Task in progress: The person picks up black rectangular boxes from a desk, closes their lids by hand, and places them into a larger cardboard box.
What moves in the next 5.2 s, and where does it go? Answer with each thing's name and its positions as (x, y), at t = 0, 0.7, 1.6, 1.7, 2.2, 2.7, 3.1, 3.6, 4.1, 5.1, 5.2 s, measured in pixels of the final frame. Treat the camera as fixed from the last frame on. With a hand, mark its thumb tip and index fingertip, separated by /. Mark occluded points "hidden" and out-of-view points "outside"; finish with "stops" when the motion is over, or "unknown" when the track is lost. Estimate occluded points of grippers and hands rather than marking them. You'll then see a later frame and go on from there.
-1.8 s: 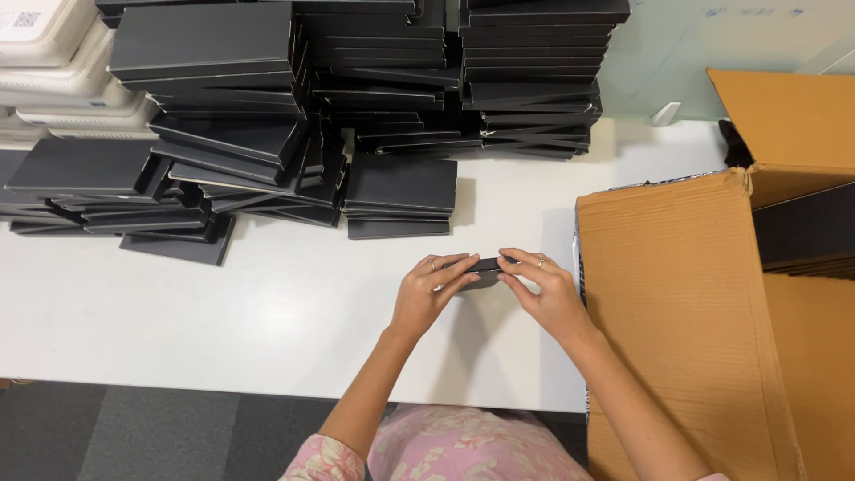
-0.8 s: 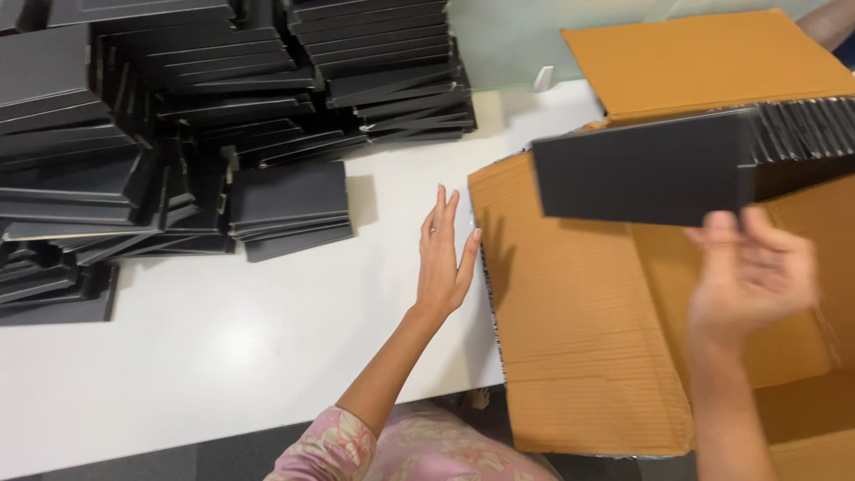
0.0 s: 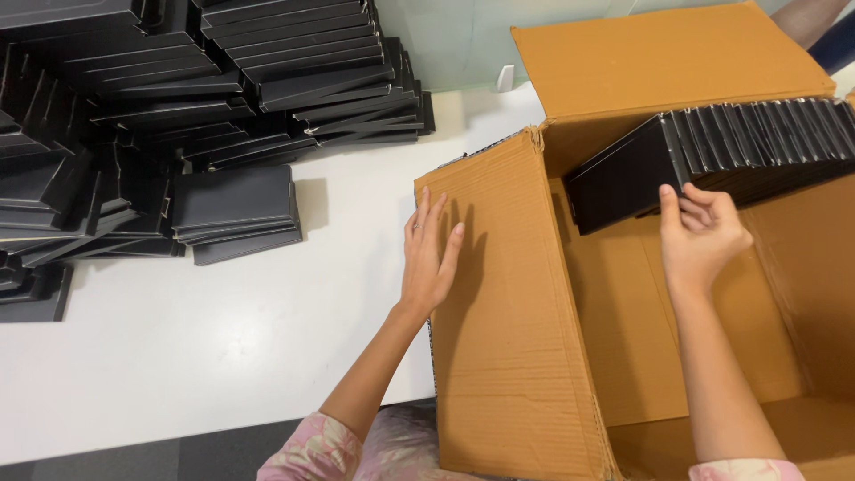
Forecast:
flat black rectangular box: (623, 176) (611, 174) (617, 177) (615, 176) (640, 181) stops
flat black rectangular box: (231, 198) (231, 198) (231, 198) (231, 198) (231, 198) (231, 198) (231, 198) (236, 203) (227, 193) (299, 281) (301, 287)
left hand: (460, 229)/(442, 198) (446, 235)/(426, 207) (422, 234)/(404, 203) (417, 233)/(398, 204) (345, 230)/(326, 202) (228, 213)/(214, 195) (192, 208)/(178, 197) (194, 212)/(177, 203) (170, 203)/(160, 189) (306, 287)/(295, 255) (313, 292)/(304, 262)
right hand: (669, 193)/(682, 192) (650, 174)/(663, 177) (656, 181)/(673, 185) (657, 181)/(675, 184) (497, 179)/(504, 177) (332, 218)/(344, 199) (281, 215)/(297, 195) (290, 217)/(308, 195) (293, 217)/(310, 193) (320, 285)/(318, 253) (319, 287)/(317, 262)

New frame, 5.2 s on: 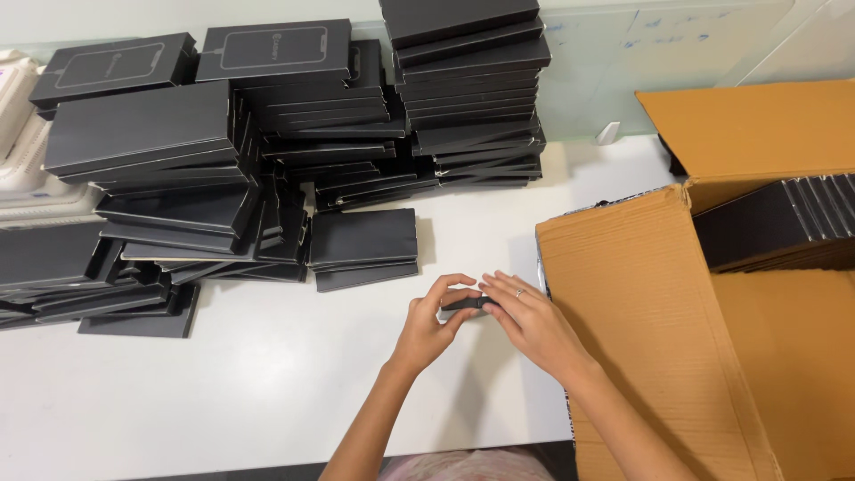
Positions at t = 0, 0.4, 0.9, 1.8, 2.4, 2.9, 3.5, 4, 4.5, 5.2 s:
left hand: (473, 311)/(469, 282) (477, 306)/(474, 288) (471, 304)/(474, 294) (469, 298)/(473, 287) (470, 302)/(469, 292) (469, 296)/(467, 293) (468, 286)/(462, 290) (474, 301)/(460, 273) (473, 288)/(464, 262) (470, 283)/(468, 268)
right hand: (487, 307)/(483, 283) (494, 309)/(489, 291) (497, 305)/(487, 297) (499, 295)/(500, 295) (502, 301)/(504, 300) (496, 300)/(497, 300) (492, 303)/(485, 294) (493, 288)/(485, 282) (494, 282)/(498, 273) (509, 285)/(495, 272)

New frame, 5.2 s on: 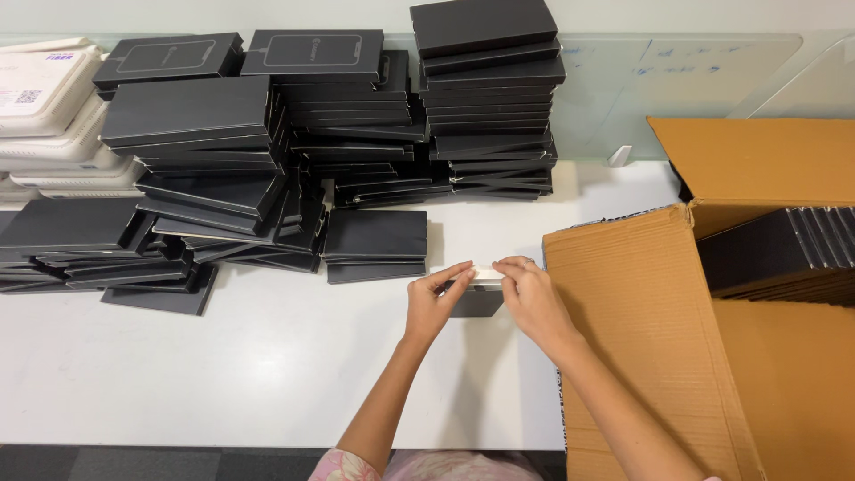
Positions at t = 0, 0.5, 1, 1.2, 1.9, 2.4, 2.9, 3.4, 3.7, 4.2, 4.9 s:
left hand: (470, 275)/(471, 262) (464, 287)/(470, 264) (441, 286)/(467, 266) (444, 287)/(470, 265) (442, 285)/(467, 268) (441, 283)/(467, 270) (453, 283)/(470, 270) (483, 290)/(471, 270) (481, 296)/(467, 266) (484, 295)/(471, 267) (464, 285)/(469, 275)
right hand: (508, 280)/(496, 268) (517, 283)/(497, 267) (523, 287)/(500, 283) (525, 294)/(492, 289) (507, 290)/(494, 294) (517, 292)/(491, 294) (521, 282)/(516, 269) (517, 281)/(518, 265) (516, 281)/(517, 263) (520, 285)/(513, 276) (511, 292)/(508, 278)

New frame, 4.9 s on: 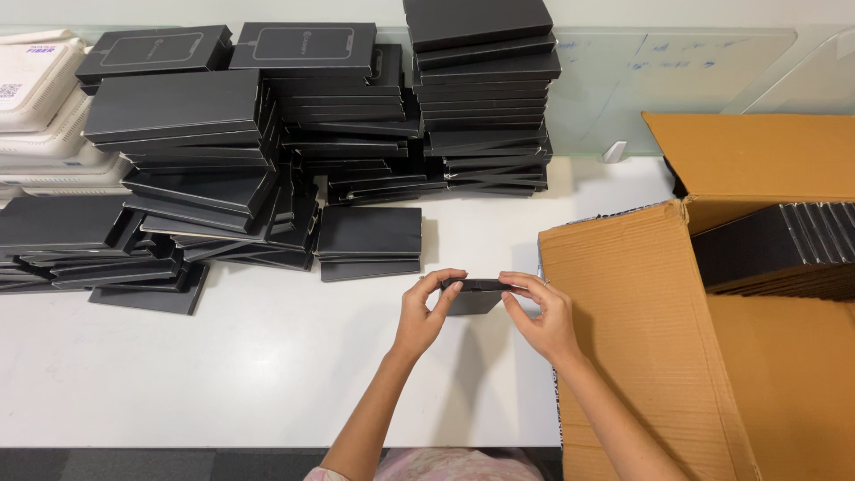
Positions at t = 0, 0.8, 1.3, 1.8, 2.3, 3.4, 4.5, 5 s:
flat black rectangular box: (474, 295) (471, 297) (474, 297) (478, 297) (509, 274) (731, 241) (738, 252) (738, 252)
left hand: (458, 285)/(463, 274) (459, 294)/(462, 283) (461, 299)/(462, 285) (462, 302)/(461, 289) (471, 274)/(464, 249) (612, 294)/(603, 254) (463, 275)/(443, 243) (351, 256)/(327, 234)
right hand: (506, 292)/(502, 278) (508, 292)/(500, 280) (507, 293)/(502, 281) (499, 303)/(504, 288) (558, 289)/(566, 269) (776, 257)/(793, 257) (666, 224)/(674, 213) (441, 278)/(446, 258)

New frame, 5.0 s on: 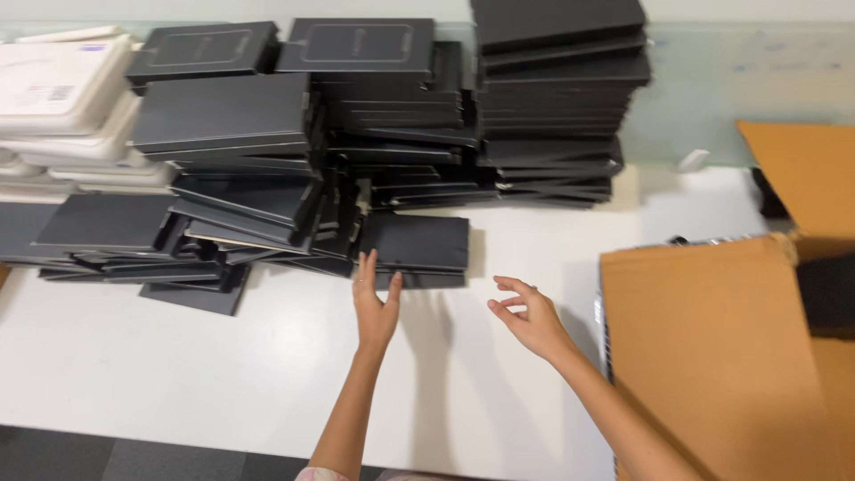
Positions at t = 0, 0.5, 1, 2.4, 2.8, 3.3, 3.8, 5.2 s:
flat black rectangular box: (415, 242) (420, 250) (416, 248) (444, 333) (443, 345) (446, 349) (454, 349) (453, 334)
left hand: (399, 274)/(374, 250) (378, 262)/(368, 251) (372, 263)/(368, 259) (438, 330)/(445, 309) (445, 352)/(447, 329) (443, 354)/(443, 332) (444, 358)/(443, 322) (422, 330)/(445, 317)
right hand: (492, 303)/(497, 280) (468, 266)/(481, 249) (467, 273)/(477, 263) (477, 345)/(480, 316) (487, 354)/(479, 341) (487, 347)/(476, 335) (490, 332)/(480, 325) (502, 330)/(489, 331)

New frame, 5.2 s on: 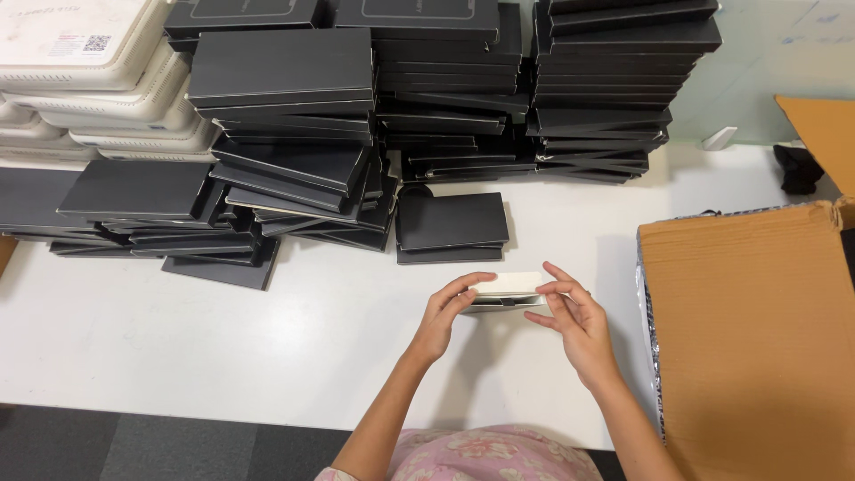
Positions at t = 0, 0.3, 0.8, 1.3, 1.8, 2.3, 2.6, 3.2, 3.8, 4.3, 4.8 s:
left hand: (471, 292)/(492, 280) (471, 289)/(489, 276) (473, 288)/(491, 276) (462, 285)/(488, 276) (477, 288)/(494, 277) (502, 294)/(489, 268) (504, 300)/(490, 270) (503, 300)/(489, 269) (503, 301)/(495, 260) (505, 297)/(485, 250) (489, 294)/(487, 283)
right hand: (552, 292)/(538, 294) (554, 303)/(519, 296) (552, 296)/(514, 297) (546, 291)/(523, 284) (557, 293)/(562, 264) (545, 298)/(551, 269) (546, 297)/(553, 268) (528, 296)/(540, 255) (518, 294)/(527, 265) (514, 288)/(518, 262) (519, 299)/(516, 287)

